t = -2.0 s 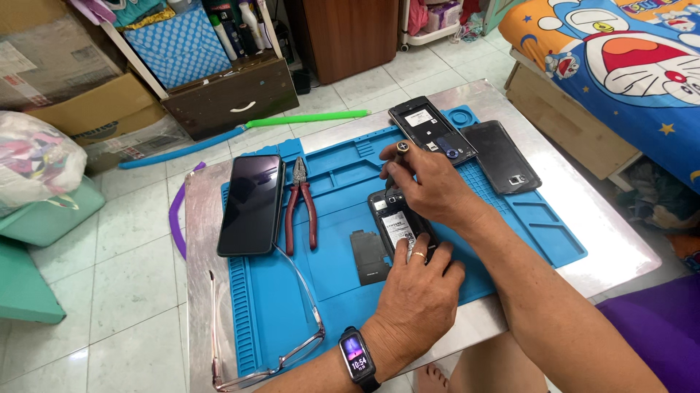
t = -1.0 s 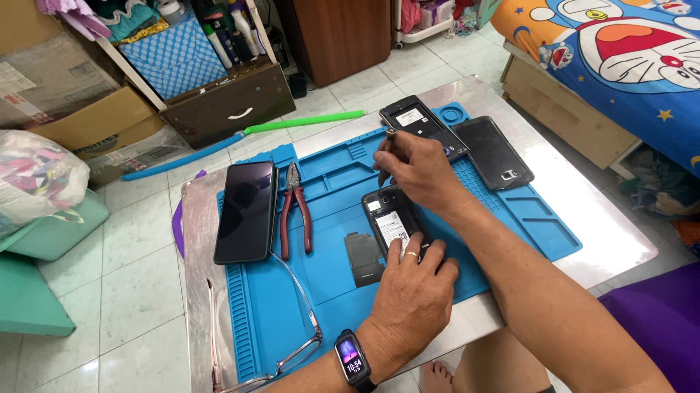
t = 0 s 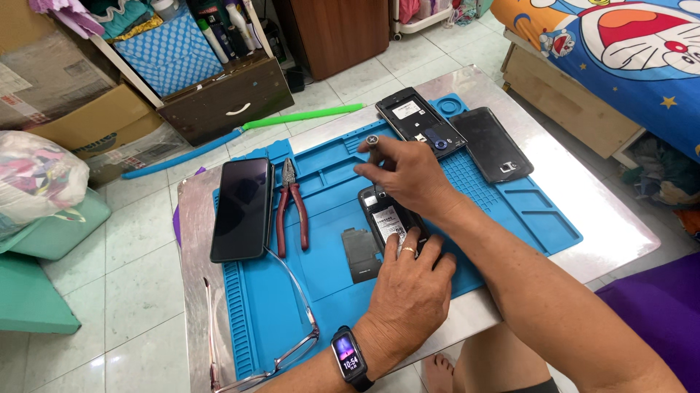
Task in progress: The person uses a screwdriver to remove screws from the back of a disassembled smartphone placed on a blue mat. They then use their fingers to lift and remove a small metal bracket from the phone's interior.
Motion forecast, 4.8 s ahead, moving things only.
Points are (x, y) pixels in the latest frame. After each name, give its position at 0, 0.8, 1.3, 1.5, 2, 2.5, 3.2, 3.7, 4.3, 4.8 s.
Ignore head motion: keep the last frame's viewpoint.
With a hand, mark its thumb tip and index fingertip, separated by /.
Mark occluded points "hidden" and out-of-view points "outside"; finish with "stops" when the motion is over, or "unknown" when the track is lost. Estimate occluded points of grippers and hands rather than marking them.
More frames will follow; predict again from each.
small metal precision screwdriver: (374, 159) (369, 155) (367, 153) (369, 152) (373, 159) (377, 156) (376, 152) (371, 158) (358, 170) (371, 146)
left hand: (441, 273)/(442, 265) (440, 271)/(442, 268) (444, 266)/(439, 265) (451, 260)/(441, 263) (451, 275)/(445, 269) (478, 303)/(465, 283) (475, 303)/(467, 279) (476, 299)/(464, 281) (474, 298)/(466, 279) (475, 300)/(460, 282)
right hand: (357, 168)/(362, 154) (362, 167)/(362, 164) (360, 164)/(369, 171) (362, 164)/(361, 161) (369, 171)/(365, 159) (369, 171)/(363, 161) (367, 165)/(358, 156) (364, 171)/(355, 167) (348, 185)/(353, 183) (360, 169)/(361, 167)

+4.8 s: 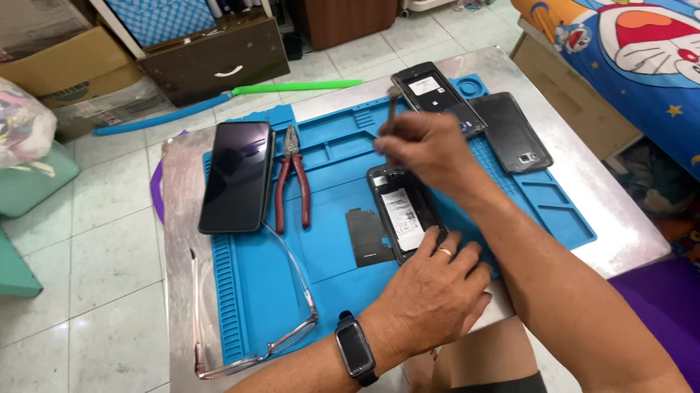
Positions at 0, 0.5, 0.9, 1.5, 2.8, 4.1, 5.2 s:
small metal precision screwdriver: (390, 118) (422, 119) (422, 124) (424, 130) (452, 156) (440, 158) (443, 158)
left hand: (488, 295)/(474, 275) (483, 298)/(473, 277) (484, 297)/(474, 276) (484, 297)/(478, 275) (483, 292)/(472, 273) (483, 294)/(479, 274) (479, 284)/(472, 289)
right hand: (376, 143)/(376, 141) (410, 135)/(408, 136) (413, 139)/(408, 136) (416, 144)/(407, 144) (441, 163)/(443, 176) (429, 172)/(425, 170) (430, 174)/(439, 175)

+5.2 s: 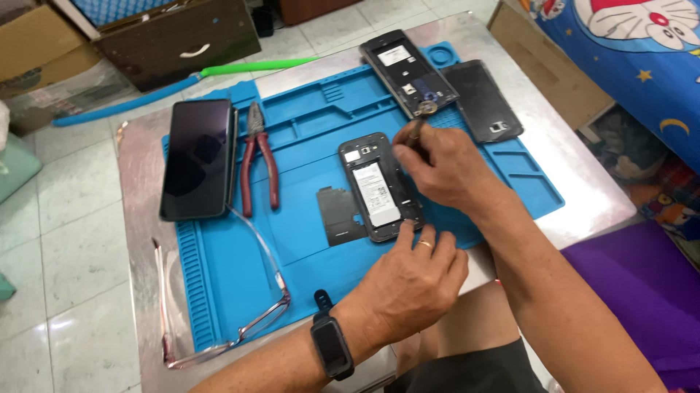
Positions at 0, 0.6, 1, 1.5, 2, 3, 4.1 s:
small metal precision screwdriver: (413, 131) (409, 125) (480, 169) (456, 176) (443, 172) (430, 166) (433, 173)
left hand: (451, 257)/(445, 262) (455, 255)/(450, 257) (454, 261)/(446, 266) (450, 259)/(444, 268) (446, 255)/(442, 270) (447, 256)/(443, 268) (453, 187)/(435, 130)
right hand: (401, 148)/(410, 149) (395, 143)/(398, 147) (451, 173)/(446, 182) (429, 183)/(427, 191) (423, 185)/(420, 187) (414, 187)/(406, 181) (415, 186)/(411, 195)

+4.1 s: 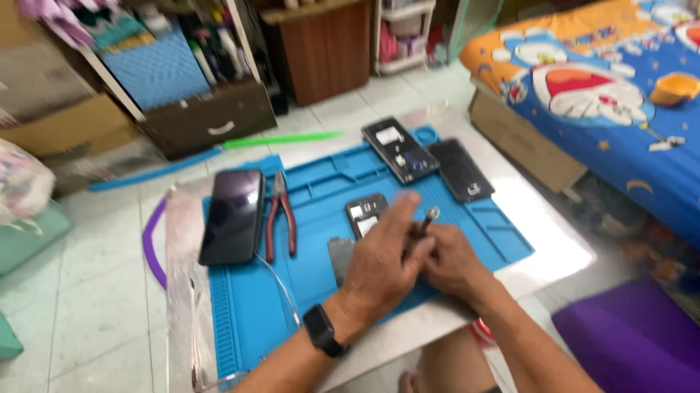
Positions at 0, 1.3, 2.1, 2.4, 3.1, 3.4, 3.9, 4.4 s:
small metal precision screwdriver: (422, 227) hidden hidden (396, 214) (419, 211) (411, 211) (410, 222) (417, 229)
left hand: (433, 236)/(416, 194) (399, 219)/(399, 224) (400, 276)/(382, 243) (395, 261)/(380, 238) (396, 269)/(368, 254) (388, 270)/(373, 262) (390, 265)/(372, 262) (388, 263)/(372, 263)
right hand: (408, 238)/(406, 246) (412, 233)/(421, 198) (411, 216)/(405, 198) (401, 212)/(389, 188) (406, 205)/(407, 182) (397, 214)/(399, 181) (411, 206)/(409, 179) (418, 213)/(413, 198)

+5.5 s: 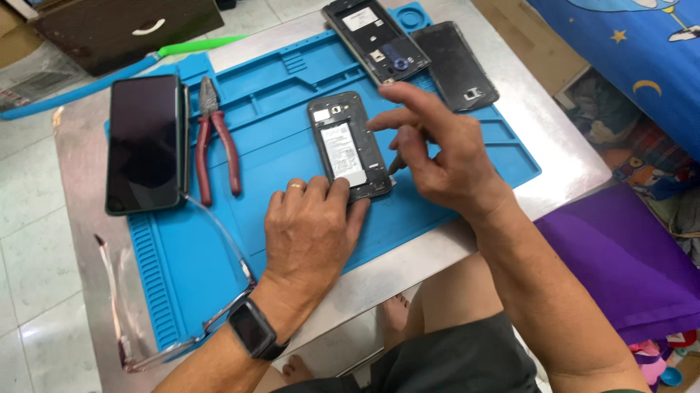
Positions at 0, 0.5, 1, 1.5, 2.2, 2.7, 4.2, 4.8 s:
small metal precision screwdriver: (399, 159) (393, 138) (396, 143) (392, 150) (390, 146) (395, 137) (385, 146) (386, 147)
right hand: (408, 125)/(386, 87) (373, 142)/(367, 121) (391, 134)/(386, 111) (382, 137)/(375, 99) (386, 133)/(380, 88) (381, 137)/(385, 99) (377, 141)/(383, 114) (379, 141)/(384, 114)

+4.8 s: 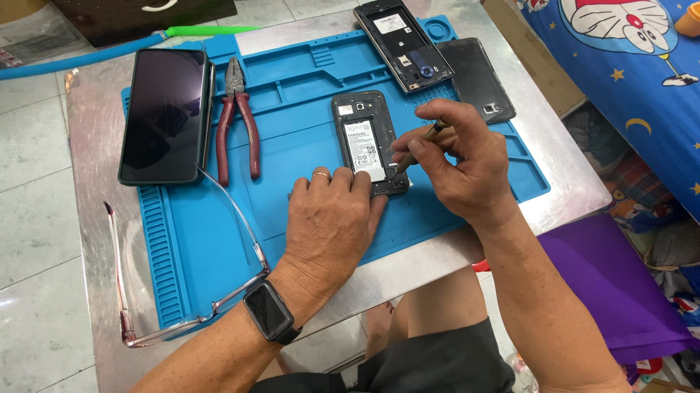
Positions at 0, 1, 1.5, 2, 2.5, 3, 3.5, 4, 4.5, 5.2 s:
small metal precision screwdriver: (419, 146) (406, 145) (414, 143) (404, 143) (403, 141) (408, 140) (406, 141) (409, 136) (409, 140) (398, 149)
right hand: (412, 140)/(422, 114) (398, 134)/(394, 117) (395, 127)/(410, 106) (405, 135)/(387, 108) (408, 143)/(382, 96) (398, 129)/(394, 90) (404, 134)/(391, 99) (397, 134)/(395, 101) (403, 129)/(404, 102) (389, 137)/(387, 116)

